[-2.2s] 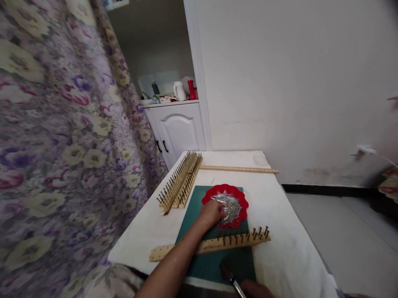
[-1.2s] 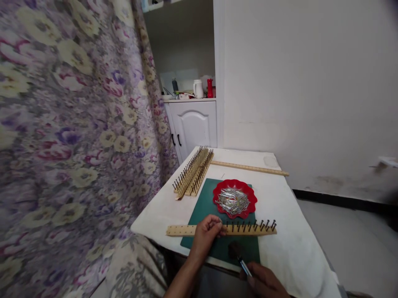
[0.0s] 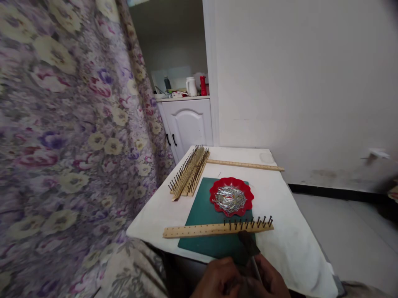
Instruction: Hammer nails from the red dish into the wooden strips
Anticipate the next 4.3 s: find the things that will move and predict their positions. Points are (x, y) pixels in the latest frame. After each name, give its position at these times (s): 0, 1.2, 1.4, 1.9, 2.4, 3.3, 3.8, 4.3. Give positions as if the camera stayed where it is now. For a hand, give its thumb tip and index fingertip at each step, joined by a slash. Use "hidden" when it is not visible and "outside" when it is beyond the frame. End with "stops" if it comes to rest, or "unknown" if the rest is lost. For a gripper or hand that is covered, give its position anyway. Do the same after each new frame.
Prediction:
claw hammer with black grip: (254, 263) (257, 263) (256, 263) (255, 262) (238, 243) (247, 244) (250, 244) (253, 244)
left hand: (234, 289)/(241, 292) (223, 235)/(222, 240) (224, 228)/(222, 234) (224, 227)/(224, 232) (221, 229)/(223, 236) (216, 228)/(219, 228) (222, 203)/(224, 207) (221, 201)/(224, 204)
right hand: (249, 276)/(249, 275) (250, 275)/(249, 271) (249, 275)/(249, 271) (249, 275)/(248, 271) (235, 242)/(233, 248) (245, 246)/(242, 252) (249, 248)/(247, 256) (251, 245)/(247, 251)

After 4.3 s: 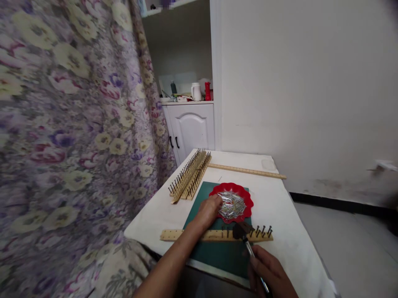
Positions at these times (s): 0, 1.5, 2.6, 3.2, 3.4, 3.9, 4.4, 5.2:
claw hammer with black grip: (251, 253) (229, 228) (241, 231) (236, 233) (229, 242) (228, 244) (233, 237) (270, 226)
partly nailed wooden strip: (218, 235) (218, 235) (218, 235) (218, 235) (218, 235) (218, 235) (218, 237) (226, 236)
left hand: (220, 206)/(223, 210) (214, 236)/(218, 240) (213, 227)/(215, 232) (216, 229)/(218, 233) (215, 229)/(216, 236) (213, 231)/(215, 237) (215, 233)/(217, 231) (222, 243)/(224, 233)
right hand: (249, 254)/(244, 260) (218, 226)/(221, 221) (232, 221)/(231, 222) (229, 224)/(228, 230) (222, 233)/(222, 241) (221, 236)/(221, 245) (228, 230)/(228, 239) (264, 213)/(256, 213)

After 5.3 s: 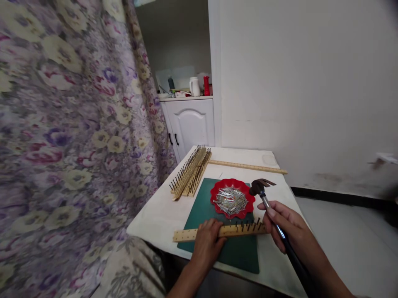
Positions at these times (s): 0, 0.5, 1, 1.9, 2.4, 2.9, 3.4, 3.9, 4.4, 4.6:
claw hammer with black grip: (273, 219) (270, 217) (270, 215) (263, 215) (261, 224) (259, 227) (247, 239) (247, 244) (247, 244) (256, 237)
steel nail: hidden hidden hidden (225, 199) (227, 226) (230, 227) (230, 227) (229, 229) (229, 229) hidden
left hand: (224, 239)/(225, 227) (219, 204)/(222, 205) (221, 200)/(224, 200) (227, 199)/(226, 198) (227, 225)/(226, 227) (229, 228)/(231, 230) (229, 229)/(232, 235) (227, 230)/(229, 237) (228, 230)/(230, 236) (229, 231)/(232, 232)
right hand: (267, 207)/(260, 208) (264, 206)/(258, 209) (264, 204)/(258, 210) (255, 209)/(254, 212) (254, 212)/(253, 220) (250, 217)/(249, 223) (241, 233)/(240, 241) (239, 239)/(239, 245) (240, 239)/(239, 245) (250, 230)/(246, 235)

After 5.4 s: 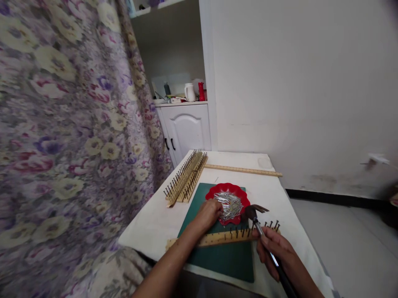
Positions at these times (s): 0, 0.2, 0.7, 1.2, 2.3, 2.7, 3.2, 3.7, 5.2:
claw hammer with black grip: (264, 241) (264, 238) (265, 240) (259, 249) (233, 249) (233, 248) (237, 247) (233, 249) (276, 238)
left hand: (220, 213)/(223, 216) (224, 215)/(225, 217) (224, 210)/(224, 213) (219, 227)/(218, 229) (216, 231)/(218, 236) (217, 232)/(219, 236) (218, 232)/(220, 234) (218, 232)/(219, 236) (222, 218)/(224, 219)
right hand: (262, 234)/(256, 235) (261, 233)/(254, 235) (262, 233)/(255, 235) (255, 238)/(251, 243) (226, 242)/(225, 247) (227, 242)/(225, 246) (232, 242)/(231, 246) (225, 244)/(224, 247) (271, 230)/(264, 231)

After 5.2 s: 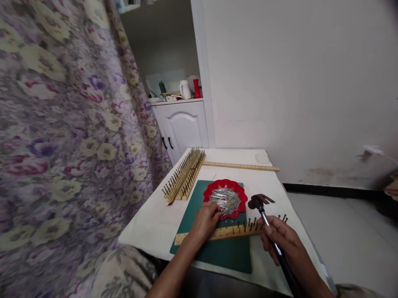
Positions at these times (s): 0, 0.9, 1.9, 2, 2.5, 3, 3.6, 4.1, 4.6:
claw hammer with black grip: (271, 231) (266, 233) (260, 243) (259, 243) (248, 251) (244, 252) (244, 248) (248, 247) (253, 241)
steel nail: hidden (223, 205) (225, 230) (226, 230) (226, 232) (225, 233) (226, 232) (226, 232) hidden
left hand: (219, 214)/(221, 215) (221, 207)/(224, 209) (225, 231)/(226, 234) (225, 231)/(226, 234) (226, 233)/(227, 238) (224, 233)/(226, 239) (226, 233)/(226, 238) (224, 233)/(226, 235) unknown
right hand: (265, 223)/(259, 225) (260, 225)/(256, 228) (253, 235)/(249, 236) (253, 236)/(249, 237) (242, 246)/(239, 249) (238, 246)/(236, 251) (238, 244)/(236, 248) (243, 243)/(240, 246) (248, 237)/(245, 241)

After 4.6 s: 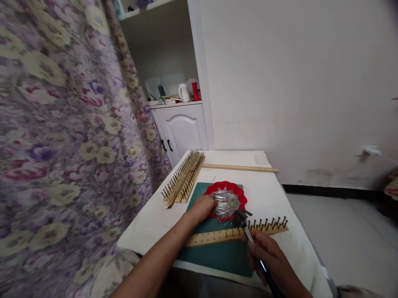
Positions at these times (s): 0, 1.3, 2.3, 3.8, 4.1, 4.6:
claw hammer with black grip: (252, 243) (253, 248) (233, 248) (251, 241) stops
right hand: (247, 239)/(245, 243) (246, 243)/(244, 246) (226, 240)/(226, 246) (245, 235)/(242, 240) stops

